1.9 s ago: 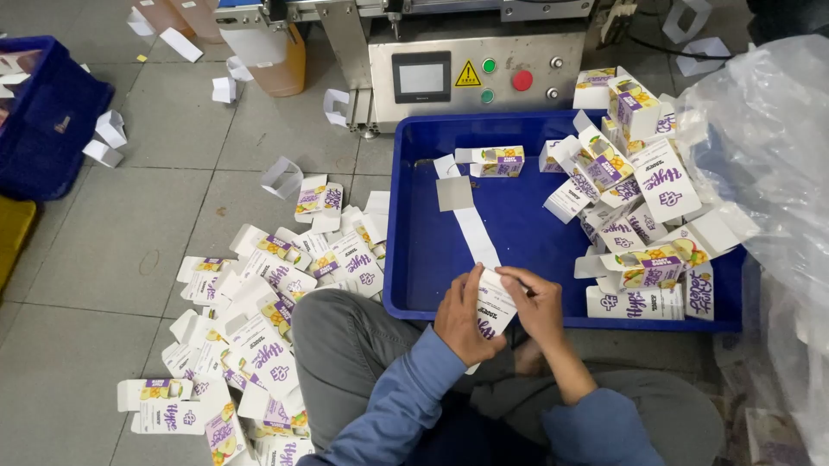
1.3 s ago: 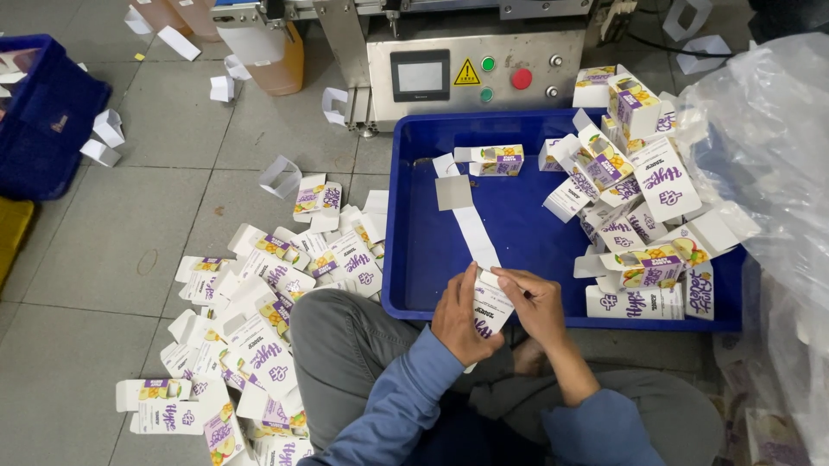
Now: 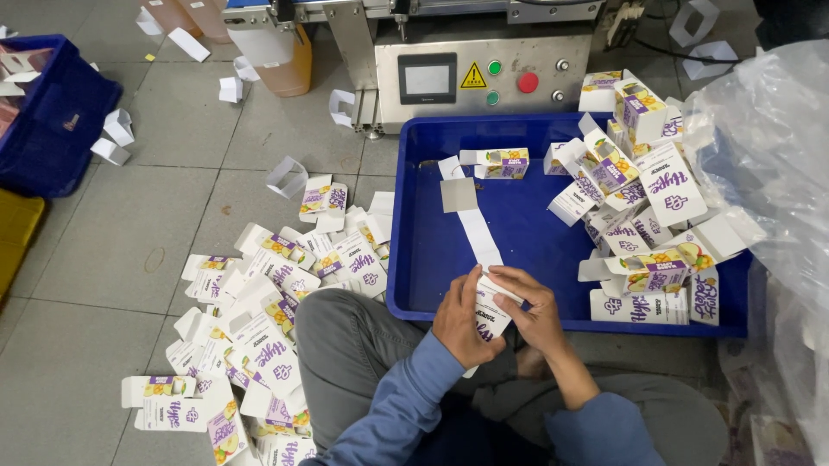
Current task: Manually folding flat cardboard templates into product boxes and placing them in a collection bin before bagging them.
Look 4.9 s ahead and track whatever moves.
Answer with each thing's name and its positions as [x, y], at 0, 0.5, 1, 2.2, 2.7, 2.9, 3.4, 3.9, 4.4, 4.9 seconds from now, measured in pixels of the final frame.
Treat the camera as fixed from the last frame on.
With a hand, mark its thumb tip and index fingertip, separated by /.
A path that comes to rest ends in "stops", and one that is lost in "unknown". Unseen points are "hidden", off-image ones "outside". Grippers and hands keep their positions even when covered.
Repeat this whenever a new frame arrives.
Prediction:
white and purple Hype carton with fruit print: [492, 309] [498, 312] [498, 314] [484, 301] [493, 277] [495, 282] [486, 278] [483, 277] [495, 264] [499, 254]
white cardboard insert: [382, 208] [382, 208] [382, 208] [382, 208] [382, 208] [382, 208] [382, 208] [383, 204] [404, 205] [491, 284]
left hand: [498, 336]/[478, 264] [503, 338]/[484, 263] [502, 347]/[484, 266] [503, 320]/[455, 252] [464, 258]/[468, 257] [467, 264]/[474, 268] [361, 187]/[355, 167] [388, 215]/[385, 206] [396, 203]/[353, 175] [496, 271]/[491, 269]
right hand: [493, 296]/[489, 277] [494, 300]/[491, 275] [495, 304]/[489, 283] [483, 307]/[510, 257] [533, 304]/[519, 249] [485, 309]/[515, 244] [473, 295]/[505, 277] [474, 289]/[504, 273] [480, 285]/[508, 270] [497, 263]/[502, 256]

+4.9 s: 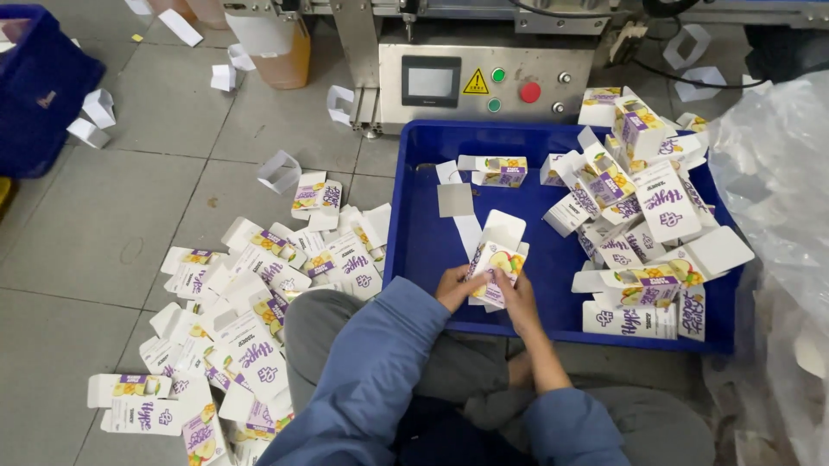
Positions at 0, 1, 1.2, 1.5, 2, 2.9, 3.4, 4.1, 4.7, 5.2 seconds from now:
white and purple Hype carton with fruit print: [497, 263] [465, 250] [463, 246] [464, 251] [468, 256] [465, 267] [466, 272] [467, 279] [467, 280] [472, 273]
white cardboard insert: [490, 293] [485, 263] [486, 264] [493, 264] [490, 268] [511, 270] [505, 274] [489, 282] hidden hidden
left hand: [495, 280]/[489, 278] [462, 271]/[440, 238] [461, 269]/[445, 241] [461, 269]/[442, 238] [474, 268]/[439, 240] [478, 291]/[464, 255] [478, 297]/[467, 259] [476, 294]/[468, 265] [475, 285]/[470, 265] [463, 299]/[461, 259]
right hand: [496, 272]/[500, 265] [469, 290]/[472, 273] [473, 285]/[473, 274] [481, 280]/[507, 258] [482, 282]/[491, 263] [516, 286]/[523, 264] [505, 287]/[515, 261] [478, 288]/[479, 275] [467, 295]/[477, 278] [468, 292]/[476, 264]

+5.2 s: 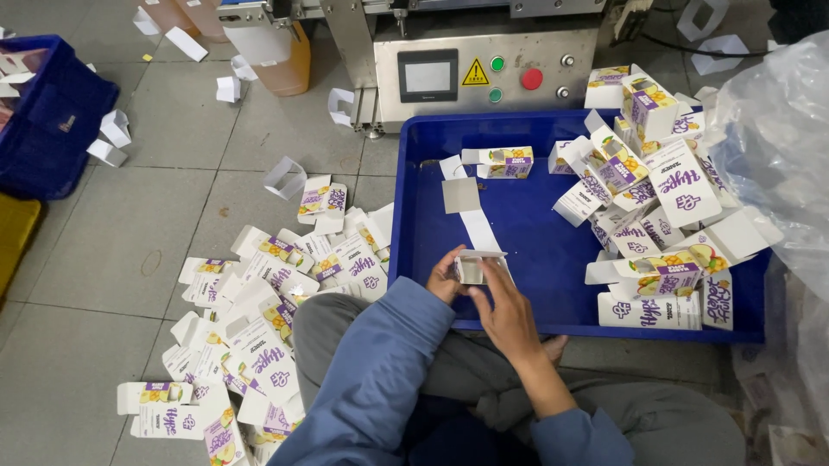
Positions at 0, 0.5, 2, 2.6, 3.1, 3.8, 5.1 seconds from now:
white and purple Hype carton with fruit print: [478, 268] [481, 275] [507, 274] [554, 277] [550, 277] stops
white and purple Hype carton with fruit print: [363, 230] [363, 230] [363, 230] [363, 247] [357, 237] [412, 256] [490, 338]
left hand: [472, 294]/[468, 254] [479, 299]/[475, 259] [484, 298]/[480, 257] [372, 247]/[338, 249] [370, 255]/[341, 245] [419, 267]/[408, 256] [487, 321]/[483, 286]
right hand: [472, 288]/[478, 259] [494, 282]/[494, 264] [503, 290]/[502, 286] [539, 292]/[554, 282] [537, 291]/[549, 287] [562, 285]/[574, 311] [514, 311]/[506, 290]

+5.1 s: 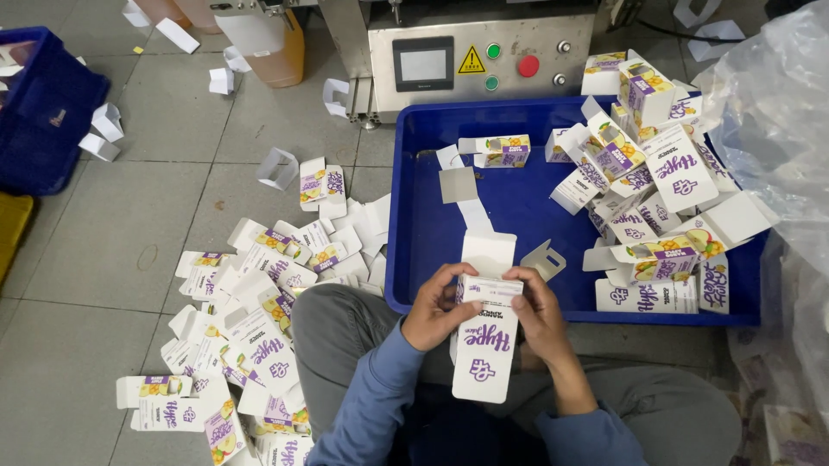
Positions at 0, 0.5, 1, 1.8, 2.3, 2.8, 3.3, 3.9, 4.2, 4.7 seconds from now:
white and purple Hype carton with fruit print: [486, 324] [491, 332] [490, 329] [496, 305] [495, 305] [500, 308] [502, 309] [498, 312] [498, 318] [488, 312]
left hand: [483, 308]/[478, 273] [488, 308]/[482, 289] [484, 307]/[484, 288] [495, 339]/[476, 258] [494, 339]/[473, 258] [495, 344]/[489, 267] [499, 344]/[490, 270] [497, 348]/[480, 269] [501, 350]/[479, 270] [497, 341]/[464, 260]
right hand: [510, 297]/[503, 277] [513, 293]/[512, 307] [508, 291]/[520, 293] [521, 278]/[517, 268] [518, 287]/[514, 275] [518, 283]/[519, 280] [519, 292]/[523, 280] [507, 304]/[507, 281] [501, 300]/[496, 283] [503, 294]/[504, 281]

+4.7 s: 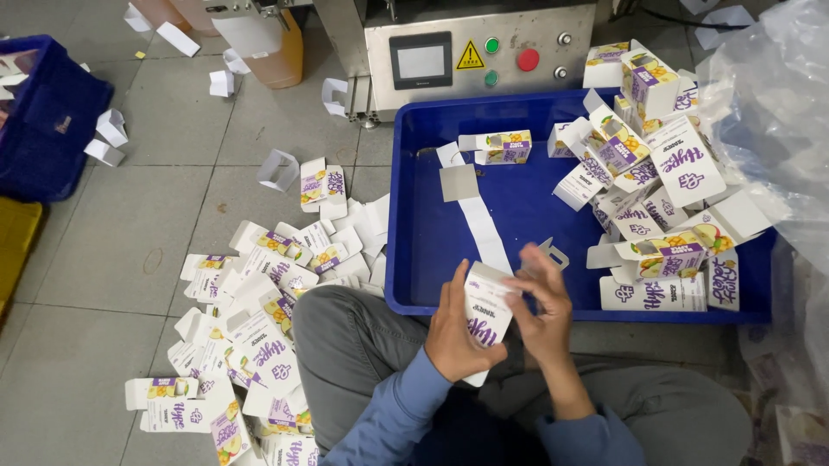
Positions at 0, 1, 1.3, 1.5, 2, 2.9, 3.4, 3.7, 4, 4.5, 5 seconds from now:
white and purple Hype carton with fruit print: [548, 256] [538, 264] [534, 264] [542, 251] [490, 245] outside outside outside hidden hidden hidden
white and purple Hype carton with fruit print: [486, 315] [450, 249] [445, 243] [470, 233] [482, 248] stops
open Hype carton with side window: [663, 259] [663, 259] [663, 259] [663, 259] [663, 259] [663, 259] [663, 259] [663, 259] [663, 259] [669, 251] [606, 243]
left hand: [497, 343]/[462, 262] [438, 239]/[449, 248] [437, 233]/[443, 244] [448, 233]/[426, 241] [492, 277]/[465, 247] [475, 390]/[473, 366] [478, 390]/[478, 366] [473, 393]/[473, 368] [472, 388]/[474, 375] [478, 395]/[473, 386] [453, 346]/[444, 350]
right hand: [503, 296]/[503, 282] [533, 282]/[531, 277] [531, 276]/[532, 271] [541, 262]/[540, 255] [549, 274]/[549, 265] outside unknown

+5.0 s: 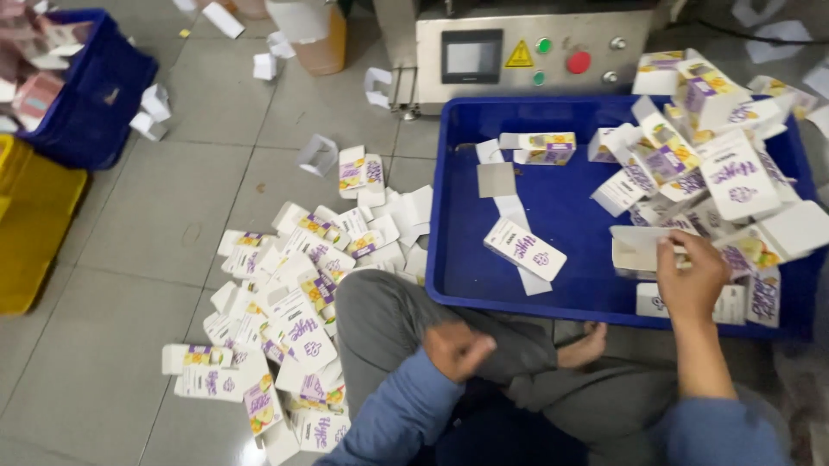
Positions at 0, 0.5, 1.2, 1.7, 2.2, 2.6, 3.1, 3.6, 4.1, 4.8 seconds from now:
open Hype carton with side window: [648, 254] [586, 269] [579, 270] [577, 272] [578, 270] [565, 268] [536, 252] [517, 266] [501, 257] [507, 259]
white cardboard insert: [413, 211] [413, 211] [410, 190] [412, 203] [411, 204] [472, 218] [518, 241] [560, 261] [554, 271] [548, 262]
left hand: [488, 341]/[478, 344] [418, 219]/[414, 185] [415, 198]/[393, 176] [419, 217]/[400, 206] [403, 204]/[395, 200] [459, 223]/[437, 205] [544, 296]/[525, 251] [503, 289]/[524, 269] [476, 273]/[503, 258] [489, 277]/[509, 263]
right hand: [664, 245]/[669, 236] [616, 256]/[617, 255] [602, 255]/[605, 252] [600, 258]/[603, 254] [596, 256]/[599, 251] [600, 257]/[600, 256] [591, 260]/[578, 259] [569, 267]/[569, 257] [557, 284]/[559, 255] [541, 284]/[544, 283]

